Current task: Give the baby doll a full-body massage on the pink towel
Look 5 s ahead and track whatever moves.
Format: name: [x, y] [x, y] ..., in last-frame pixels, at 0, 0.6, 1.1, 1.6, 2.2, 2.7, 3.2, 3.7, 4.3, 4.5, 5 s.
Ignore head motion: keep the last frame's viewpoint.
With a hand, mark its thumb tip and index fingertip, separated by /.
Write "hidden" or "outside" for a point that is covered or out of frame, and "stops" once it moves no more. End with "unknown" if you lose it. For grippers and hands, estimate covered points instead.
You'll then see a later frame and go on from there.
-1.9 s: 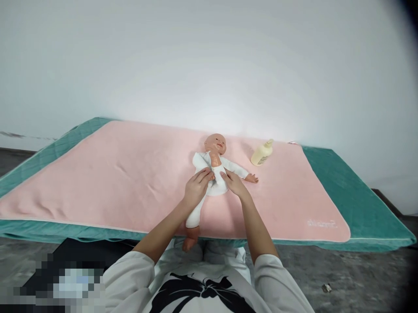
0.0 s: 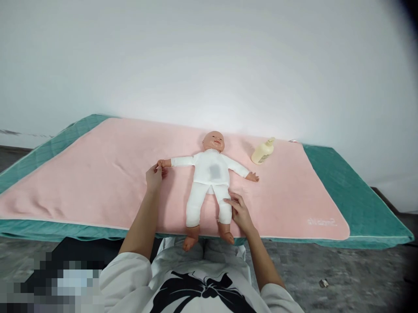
right hand: [230, 206]/[223, 200] [243, 196]/[242, 190] [257, 171]/[254, 174] [256, 169]/[253, 171] [257, 170]/[255, 168] [256, 170]/[254, 170] [258, 170]/[254, 171] [256, 170]/[254, 168] stops

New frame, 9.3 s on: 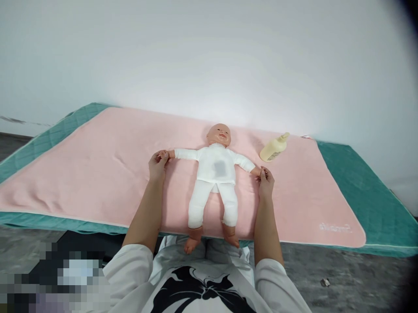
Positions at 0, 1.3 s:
left hand: [168, 153]/[165, 152] [160, 153]/[164, 151]

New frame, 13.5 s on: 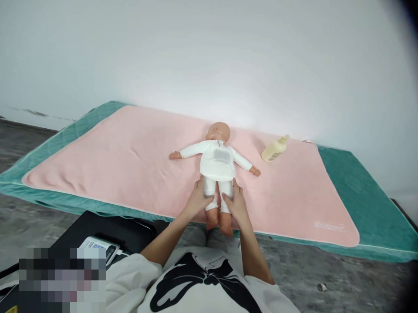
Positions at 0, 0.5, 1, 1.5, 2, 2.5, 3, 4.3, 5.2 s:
left hand: [213, 196]/[209, 175] [206, 187]/[203, 173] [217, 175]/[219, 167] [216, 174]/[217, 170] [215, 167]/[217, 161] [214, 166]/[216, 159] [215, 167]/[217, 160] [217, 163]/[217, 153] [216, 163]/[216, 149]
right hand: [224, 193]/[234, 179] [228, 187]/[235, 177] [223, 176]/[219, 169] [221, 173]/[217, 169] [220, 168]/[216, 165] [221, 167]/[216, 162] [222, 167]/[216, 160] [222, 165]/[216, 152] [219, 164]/[217, 151]

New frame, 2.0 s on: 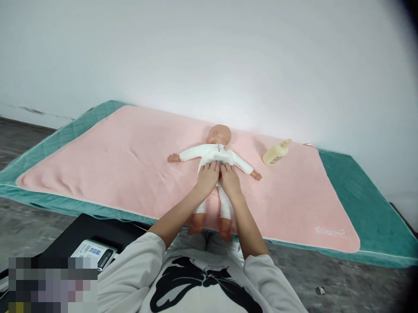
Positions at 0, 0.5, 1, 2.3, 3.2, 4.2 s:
left hand: [216, 170]/[218, 164] [215, 169]/[217, 162] [215, 171]/[217, 163] [217, 167]/[218, 155] [217, 166]/[217, 152] [212, 172]/[214, 173]
right hand: [221, 172]/[216, 168] [222, 170]/[217, 165] [222, 170]/[217, 163] [223, 168]/[217, 154] [220, 168]/[218, 154] [223, 174]/[219, 173]

